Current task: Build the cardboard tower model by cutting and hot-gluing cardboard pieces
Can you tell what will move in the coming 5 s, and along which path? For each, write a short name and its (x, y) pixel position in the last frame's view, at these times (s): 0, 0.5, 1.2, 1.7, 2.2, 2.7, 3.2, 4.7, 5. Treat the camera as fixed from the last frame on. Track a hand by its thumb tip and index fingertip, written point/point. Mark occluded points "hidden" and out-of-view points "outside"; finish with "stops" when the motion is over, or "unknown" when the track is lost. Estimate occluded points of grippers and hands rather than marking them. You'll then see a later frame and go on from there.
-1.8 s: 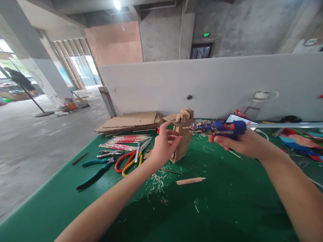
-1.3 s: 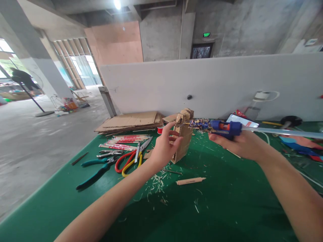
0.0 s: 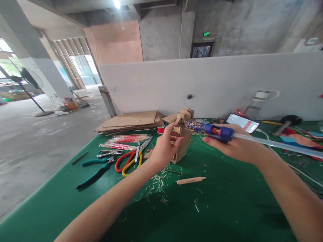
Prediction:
cardboard tower model: (183, 136) (182, 136) (178, 137) (174, 135) stops
blue hot glue gun: (212, 130) (212, 131) (222, 129) (231, 128) (212, 129) (211, 129) (214, 128) stops
left hand: (181, 139)/(177, 125) (181, 138)/(177, 125) (163, 128)/(164, 115) (169, 128)/(169, 127) (172, 133)/(176, 128) (177, 134)/(180, 130) (176, 134)/(179, 129) (171, 132)/(177, 131) (172, 132)/(178, 130)
right hand: (203, 139)/(211, 143) (203, 140)/(210, 143) (210, 139)/(215, 139) (216, 137)/(220, 138) (205, 137)/(216, 140) (206, 136)/(215, 140) (210, 135)/(213, 139) stops

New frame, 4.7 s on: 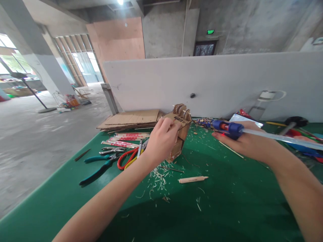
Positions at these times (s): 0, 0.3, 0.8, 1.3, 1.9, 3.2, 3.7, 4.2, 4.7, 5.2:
blue hot glue gun: (222, 127) (222, 127) (225, 126) (223, 127) (222, 128) (246, 120) (238, 124) (229, 128) (222, 132) (221, 133)
left hand: (175, 131)/(181, 130) (176, 130)/(183, 128) (182, 133)/(184, 128) (186, 137)/(193, 128) (192, 143)/(199, 135) (177, 136)/(188, 133) (163, 126)/(171, 124) stops
right hand: (216, 135)/(215, 138) (216, 134)/(217, 139) (217, 134)/(217, 137) (216, 135)/(217, 139) (216, 136)/(217, 139) (234, 128)/(233, 130) unknown

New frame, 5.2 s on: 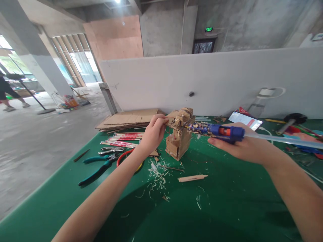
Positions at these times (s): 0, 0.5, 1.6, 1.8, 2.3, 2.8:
blue hot glue gun: (219, 131) (219, 129) (226, 126) (228, 125) (227, 126) hidden

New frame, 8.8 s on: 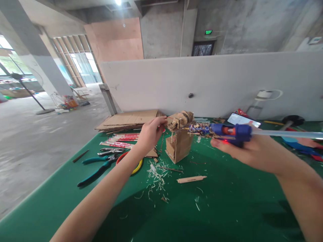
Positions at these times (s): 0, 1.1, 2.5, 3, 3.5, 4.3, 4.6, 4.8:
blue hot glue gun: (224, 132) (219, 136) (231, 131) (224, 136) (247, 125) (238, 126) (239, 126) (247, 124)
left hand: (162, 125)/(167, 122) (164, 125)/(169, 122) (174, 131)/(178, 125) (176, 132)/(179, 125) (170, 126)/(174, 122) stops
right hand: (214, 142)/(224, 149) (212, 147)/(213, 150) (222, 137)/(232, 147) (217, 144)/(226, 149) (239, 134)/(238, 138) (238, 137)/(224, 137) (248, 134)/(227, 139) (247, 133)/(231, 140)

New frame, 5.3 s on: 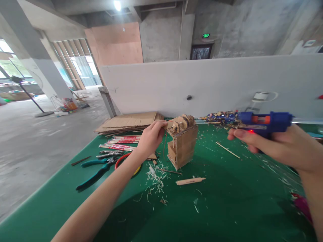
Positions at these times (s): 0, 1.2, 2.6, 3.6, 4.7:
cardboard tower model: (182, 141) (182, 140) (190, 139) (192, 140) (193, 140)
blue hot glue gun: (252, 122) (240, 121) (211, 151) stops
left hand: (162, 128)/(168, 125) (164, 129)/(170, 125) (194, 151)/(185, 140) (196, 156)/(187, 141) (197, 163)/(186, 143)
right hand: (235, 134)/(232, 137) (230, 128)/(231, 131) (211, 120)/(208, 122) (216, 123)/(211, 127) (216, 126)/(215, 131)

